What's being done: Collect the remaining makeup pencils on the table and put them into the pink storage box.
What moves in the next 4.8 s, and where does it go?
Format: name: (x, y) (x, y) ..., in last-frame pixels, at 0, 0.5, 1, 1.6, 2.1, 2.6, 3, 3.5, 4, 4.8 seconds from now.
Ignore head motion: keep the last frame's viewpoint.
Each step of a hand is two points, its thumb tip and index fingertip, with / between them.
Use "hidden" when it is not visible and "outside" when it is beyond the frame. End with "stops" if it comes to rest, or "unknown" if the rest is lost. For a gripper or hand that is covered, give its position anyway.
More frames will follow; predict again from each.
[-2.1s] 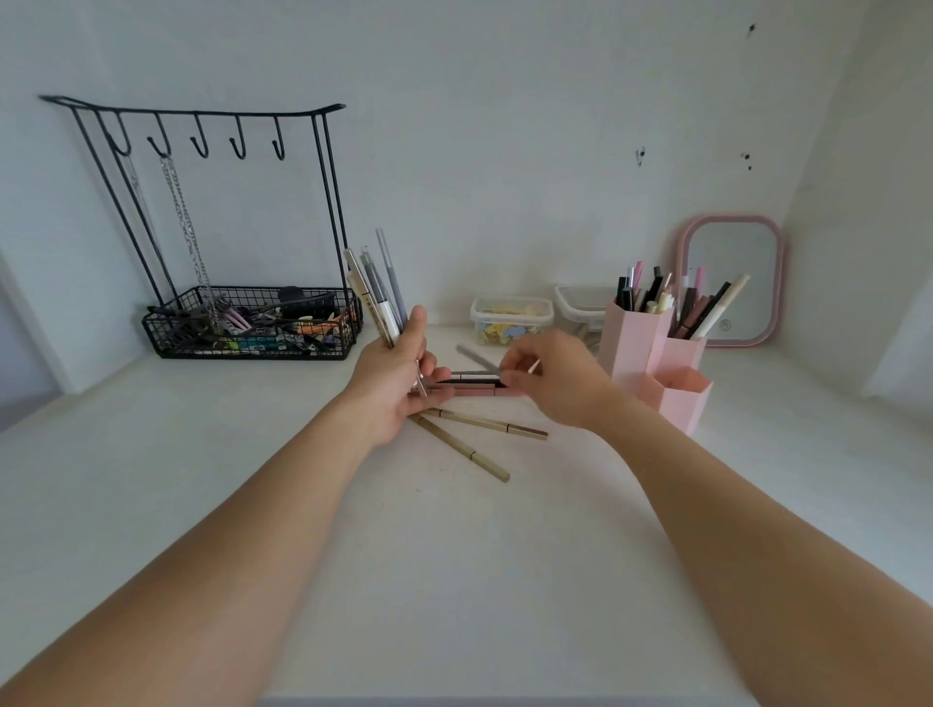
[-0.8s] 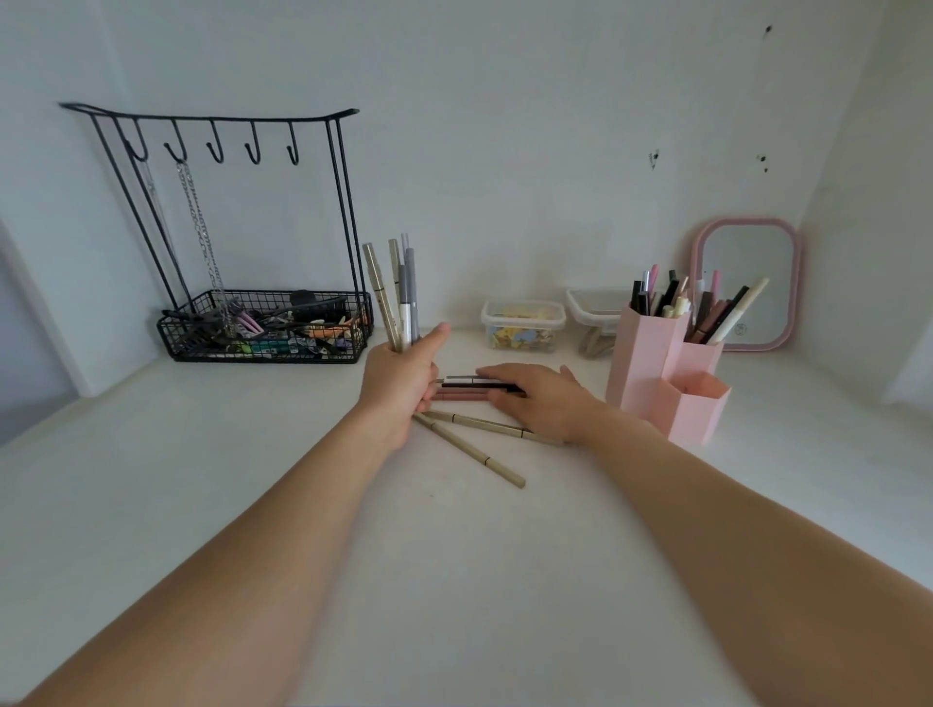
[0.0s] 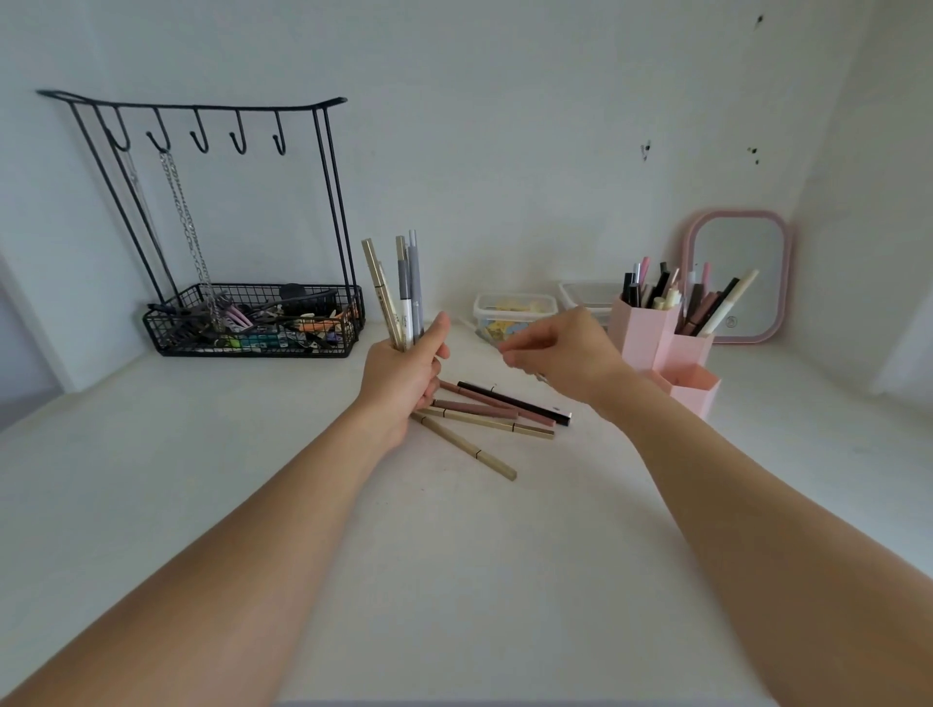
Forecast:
bunch of makeup pencils: (401, 306) (417, 314) (393, 306) (426, 314) (434, 318) (407, 311) (422, 314) (422, 311) (434, 311) (401, 311)
slim silver makeup pencil: (499, 347) (457, 334) (422, 331) hidden hidden hidden hidden hidden hidden hidden
white makeup pencil: (528, 402) (528, 402) (529, 402) (483, 331) (471, 332) (423, 332) hidden hidden hidden hidden
black makeup pencil: (513, 404) (513, 404) (513, 404) (513, 404) (513, 404) (515, 401) (512, 388) (492, 326) (486, 323) (423, 325)
left hand: (450, 314)/(444, 354) (482, 324)/(477, 341) (443, 303)/(441, 328) (477, 314)/(478, 347) (490, 321)/(501, 349) (460, 328)/(450, 336) (478, 329)/(463, 347) (479, 322)/(476, 345) (490, 321)/(478, 357) (447, 322)/(446, 330)
right hand: (508, 359)/(505, 351) (455, 377)/(476, 351) (515, 401)/(531, 401) (480, 346)/(478, 352) (478, 347)/(477, 347) (506, 403)/(517, 404) (504, 396)/(525, 400) (487, 330)/(477, 340) (484, 343)/(481, 331) (509, 409)/(519, 402)

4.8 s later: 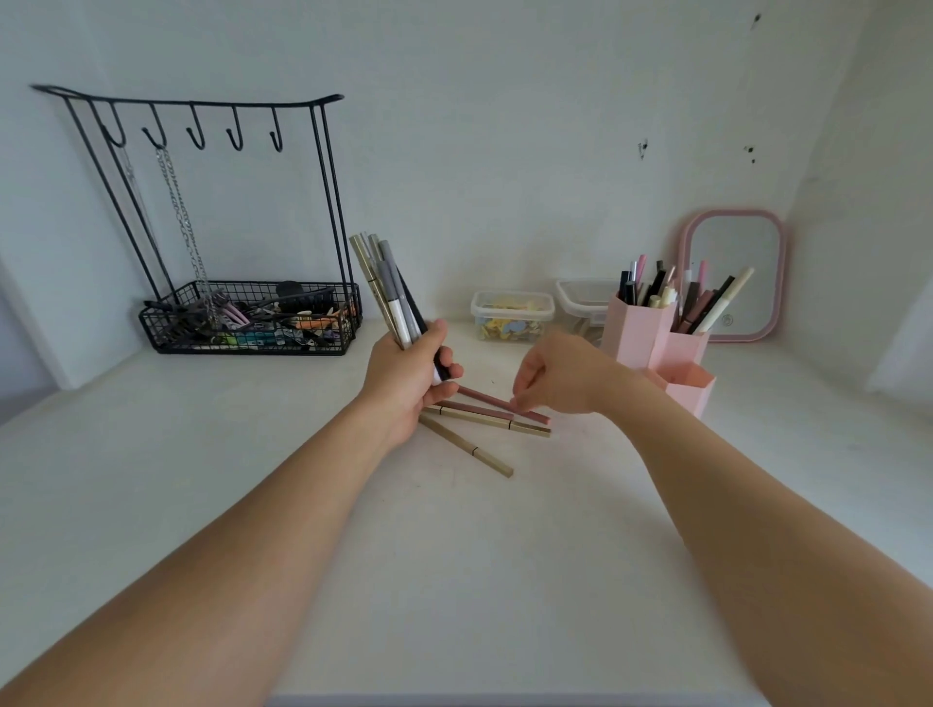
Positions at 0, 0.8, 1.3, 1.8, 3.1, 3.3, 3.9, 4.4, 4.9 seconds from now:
bunch of makeup pencils: (398, 309) (419, 310) (413, 309) (394, 302) (419, 305) (419, 306) (389, 304) (404, 311) (448, 323)
black makeup pencil: (420, 322) (441, 315) (435, 315) (411, 299) hidden hidden hidden hidden hidden
long rose-pink makeup pencil: (496, 402) (453, 313) (437, 334) (417, 297) (444, 295) (441, 296) (401, 297) hidden hidden
short rose-pink makeup pencil: (472, 410) (472, 410) (472, 410) (472, 410) (465, 306) (450, 315) (413, 308) (426, 311) (467, 323)
gold makeup pencil: (487, 420) (487, 420) (487, 420) (487, 420) (487, 420) (487, 420) (495, 419) (490, 347) (478, 327)
left hand: (445, 319)/(443, 328) (492, 327)/(472, 352) (462, 327)/(462, 351) (454, 317)/(436, 331) (486, 318)/(472, 349) (482, 327)/(469, 348) (446, 314)/(435, 331) (458, 315)/(443, 337) (486, 311)/(493, 361)
right hand: (506, 407)/(516, 400) (464, 362)/(460, 364) (460, 376)/(460, 367) (474, 386)/(478, 391) (466, 352)/(476, 348) (464, 356)/(464, 354) (478, 423)/(492, 413) (489, 358)/(499, 368) (476, 333)/(479, 334)

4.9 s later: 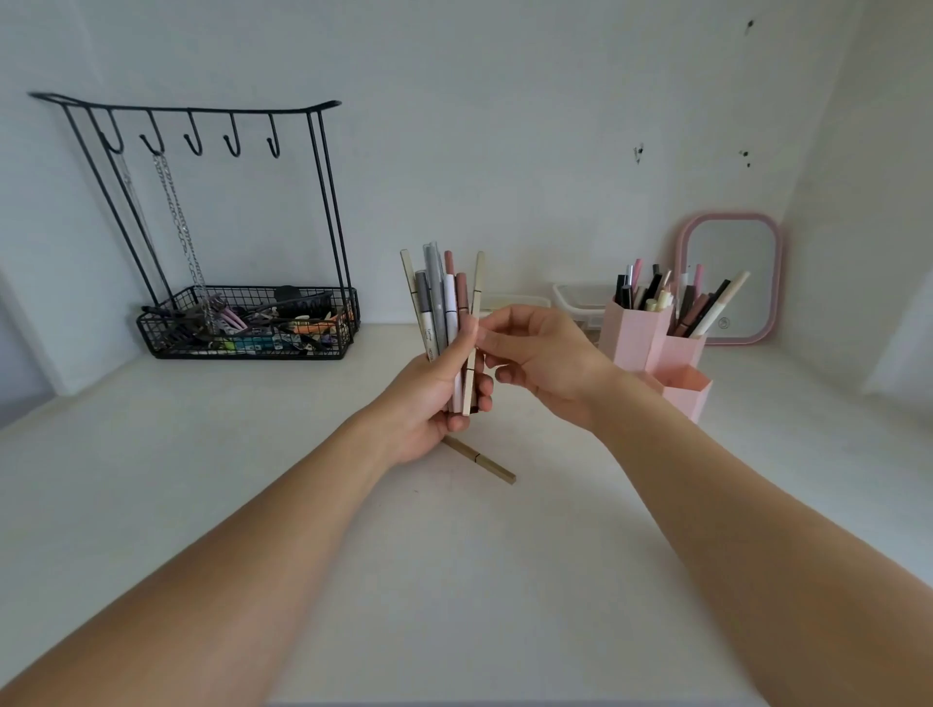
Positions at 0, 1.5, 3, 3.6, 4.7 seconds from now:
bunch of makeup pencils: (445, 328) (443, 319) (432, 300) (541, 311) (568, 320)
gold makeup pencil: (474, 332) (464, 309) hidden hidden hidden
gold makeup pencil: (469, 453) (481, 313) hidden hidden hidden
left hand: (483, 316)/(490, 366) (497, 328)/(491, 355) (482, 326)/(469, 353) (529, 379)/(535, 373) (508, 365)/(485, 327)
right hand: (472, 338)/(476, 338) (485, 329)/(486, 339) (611, 281)/(568, 317) (486, 274)/(503, 321) (535, 286)/(553, 323)

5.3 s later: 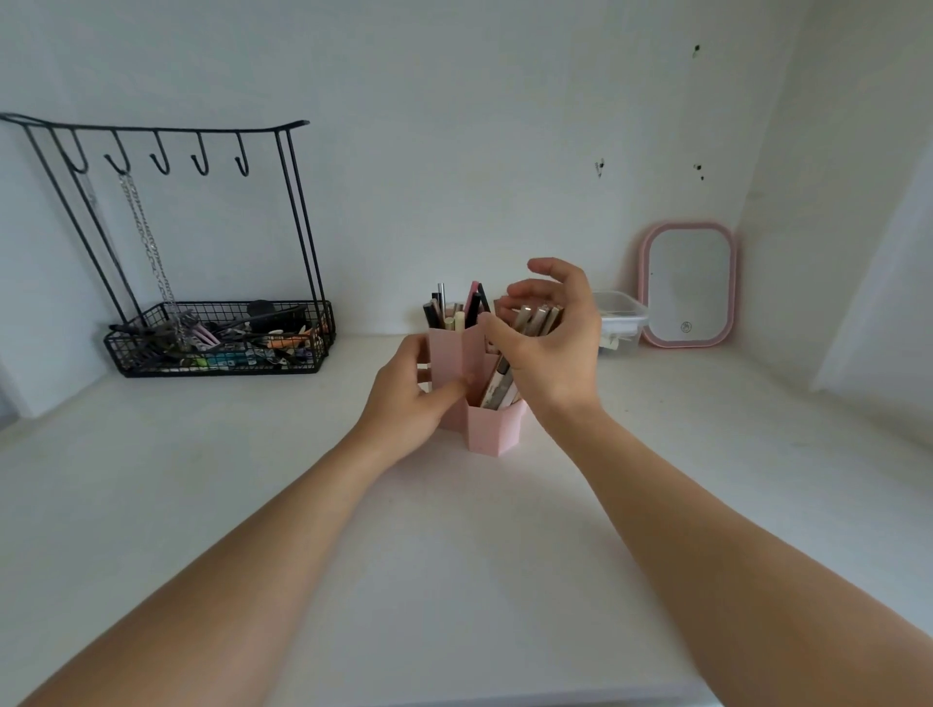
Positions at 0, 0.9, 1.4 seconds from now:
bunch of makeup pencils: (513, 361) (457, 342) (402, 306)
pink pencil storage box: (478, 389) (428, 368) (382, 329)
left hand: (464, 373)/(448, 337) (406, 359)/(379, 331) (333, 356)/(334, 343)
right hand: (493, 320)/(531, 270) (403, 409)/(445, 365) (363, 345)/(398, 342)

